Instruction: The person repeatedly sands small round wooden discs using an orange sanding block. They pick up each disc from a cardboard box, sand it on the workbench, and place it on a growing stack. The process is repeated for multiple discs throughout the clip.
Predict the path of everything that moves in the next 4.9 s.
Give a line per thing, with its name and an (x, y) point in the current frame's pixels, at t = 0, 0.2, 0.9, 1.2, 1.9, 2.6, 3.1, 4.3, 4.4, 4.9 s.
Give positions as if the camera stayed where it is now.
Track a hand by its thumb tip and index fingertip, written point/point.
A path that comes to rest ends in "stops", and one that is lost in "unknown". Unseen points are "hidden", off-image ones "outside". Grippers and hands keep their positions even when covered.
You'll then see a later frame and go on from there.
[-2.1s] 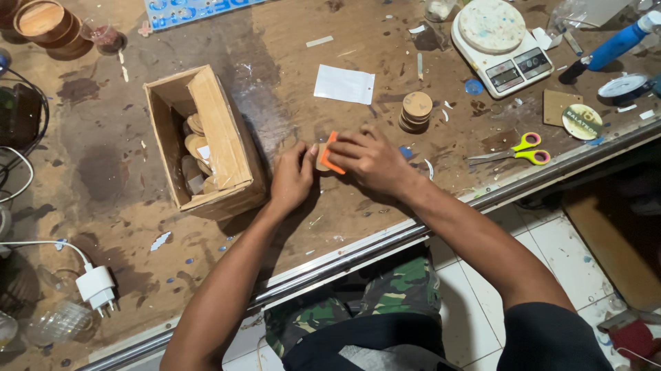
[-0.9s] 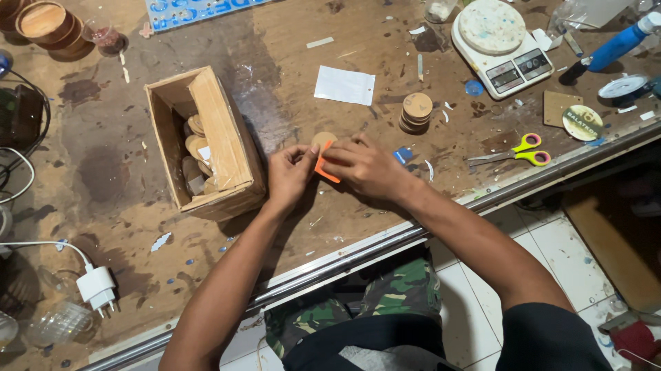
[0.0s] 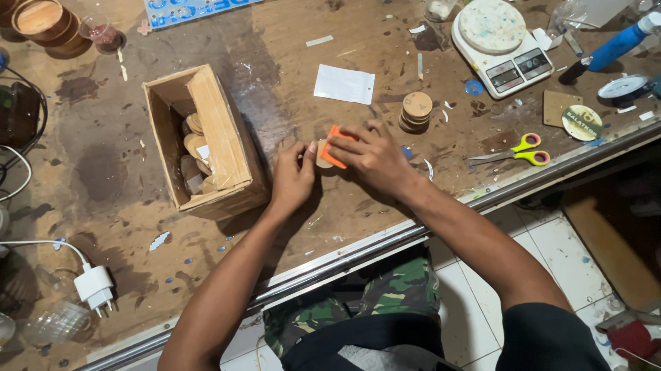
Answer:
orange sanding block: (338, 147) (329, 164) (333, 153) (329, 164) (331, 159) (330, 159) (334, 149) (332, 156) (329, 164) (337, 145)
right hand: (332, 164)/(326, 149) (330, 174)/(322, 169) (335, 168)/(323, 161) (333, 174)/(320, 167) (334, 169)/(322, 164) (335, 167)/(322, 158) (335, 169)/(322, 157) (336, 167)/(326, 158) (333, 178)/(322, 168) (338, 161)/(325, 148)

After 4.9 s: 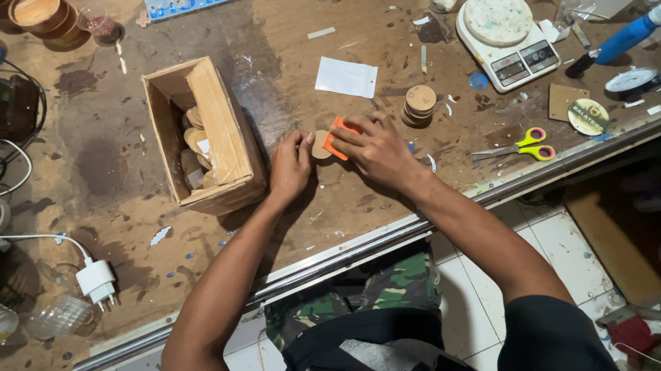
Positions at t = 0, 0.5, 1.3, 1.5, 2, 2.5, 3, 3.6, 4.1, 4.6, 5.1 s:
orange sanding block: (340, 138) (333, 151) (338, 141) (332, 148) (340, 139) (341, 153) (350, 152) (350, 152) (350, 152) (341, 154) (338, 149)
round wooden disc: (321, 144) (319, 141) (322, 137) (323, 136) (319, 136) (312, 129) (337, 147) (425, 87) (420, 96) stops
left hand: (309, 132)/(313, 141) (305, 132)/(308, 142) (314, 134)/(317, 140) (315, 134)/(317, 139) (311, 135)/(313, 140) (299, 129)/(305, 133) (326, 138)/(330, 147) (324, 145)/(323, 139) (323, 144)/(321, 136) (329, 151)/(321, 122) (308, 194)/(317, 159)
right hand: (341, 155)/(327, 141) (338, 162)/(326, 153) (340, 157)/(327, 146) (339, 157)/(326, 145) (341, 155)/(327, 144) (340, 170)/(342, 148) (333, 164)/(332, 131) (409, 93)/(435, 75) (406, 104)/(428, 83) (338, 176)/(338, 147) (339, 157)/(342, 142)

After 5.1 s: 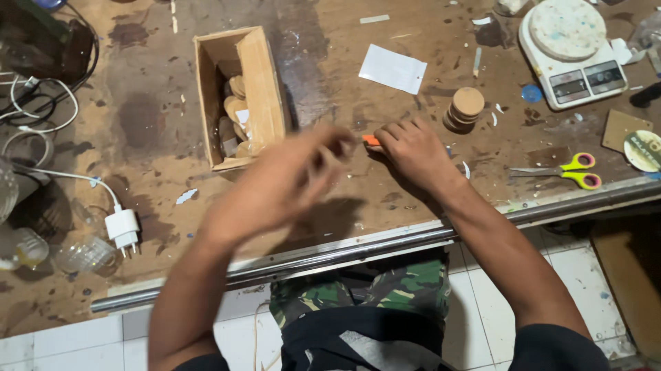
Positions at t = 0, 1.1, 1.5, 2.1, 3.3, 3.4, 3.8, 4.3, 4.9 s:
orange sanding block: (375, 141) (376, 137) (379, 139) (436, 98) (411, 140) (410, 140) (408, 138) (407, 114) (379, 134)
round wooden disc: hidden hidden (244, 102) (390, 134) (376, 139) (378, 137) (377, 136) (366, 135) (361, 131)
left hand: (341, 181)/(357, 148) (223, 132)/(224, 139) (217, 105)/(234, 105) (383, 138)/(386, 131) (363, 137)/(377, 138) (361, 138)/(377, 134) (368, 143)/(374, 134) (359, 134)/(362, 136) (353, 132)/(354, 133)
right hand: (372, 149)/(378, 136) (375, 146)/(381, 138) (377, 145)/(385, 140) (433, 110)/(428, 89) (381, 142)/(388, 141) (382, 137)/(391, 140) (382, 135)/(393, 140) (402, 125)/(396, 101) (371, 143)/(368, 135)

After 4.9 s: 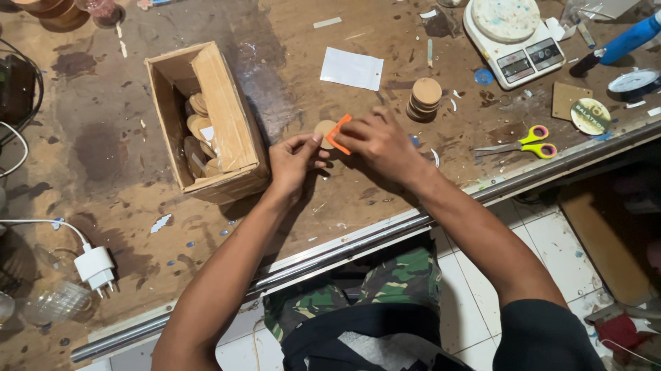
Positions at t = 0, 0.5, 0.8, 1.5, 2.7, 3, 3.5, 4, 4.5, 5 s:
orange sanding block: (343, 135) (335, 140) (342, 134) (343, 131) (334, 152) (336, 147) (338, 146) (347, 131) (338, 148) (345, 135)
right hand: (339, 144)/(334, 137) (339, 149)/(329, 143) (344, 144)/(333, 139) (345, 145)/(333, 139) (343, 165)/(327, 160) (345, 158)/(331, 150) (350, 162)/(332, 159) (354, 149)/(337, 139) (350, 161)/(332, 157) (352, 158)/(336, 151)

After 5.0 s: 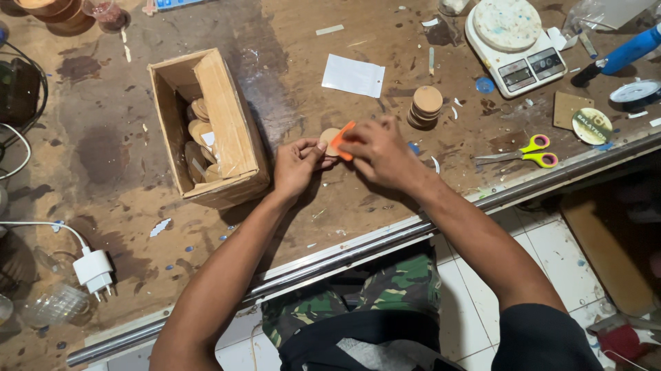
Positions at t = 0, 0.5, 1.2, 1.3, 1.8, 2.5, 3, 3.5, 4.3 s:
orange sanding block: (346, 141) (346, 144) (350, 135) (343, 149) (339, 155) (338, 154) (346, 140) (342, 149) (339, 154)

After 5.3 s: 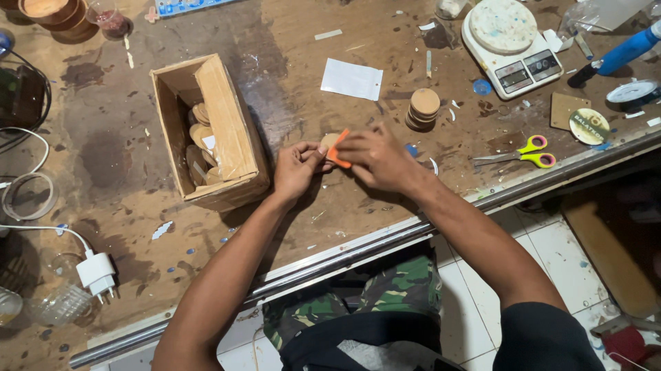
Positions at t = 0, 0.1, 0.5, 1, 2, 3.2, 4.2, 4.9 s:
round wooden disc: (332, 145) (333, 146) (333, 146) (332, 147) (330, 153) (333, 155) (331, 158) (334, 160)
right hand: (350, 161)/(336, 154) (346, 173)/(331, 170) (346, 172)/(331, 171) (353, 159)/(341, 156) (348, 174)/(333, 172) (349, 165)/(338, 159) (346, 178)/(334, 178) (348, 173)/(337, 171)

